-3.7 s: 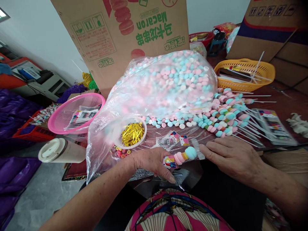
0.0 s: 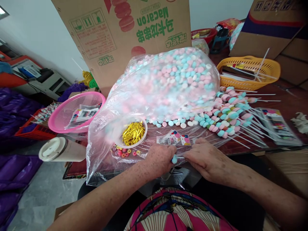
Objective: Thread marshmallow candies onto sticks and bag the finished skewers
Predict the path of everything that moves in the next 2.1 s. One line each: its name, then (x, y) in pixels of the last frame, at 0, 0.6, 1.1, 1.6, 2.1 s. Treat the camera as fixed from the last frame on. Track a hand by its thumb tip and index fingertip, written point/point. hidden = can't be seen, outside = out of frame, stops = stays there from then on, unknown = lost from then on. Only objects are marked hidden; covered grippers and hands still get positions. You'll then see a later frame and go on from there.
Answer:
marshmallow skewer: (174, 159) (174, 160) (175, 153) (168, 148) (163, 154)
printed clear candy wrapper bag: (171, 159) (178, 159) (175, 154) (167, 149) (163, 153)
left hand: (177, 162)/(173, 157) (176, 174)/(175, 165) (179, 161)/(180, 160) (169, 146)/(168, 155) (168, 161)/(169, 166)
right hand: (188, 159)/(191, 167) (187, 158)/(192, 166) (187, 149)/(189, 155) (178, 151)/(175, 145) (167, 153)/(169, 160)

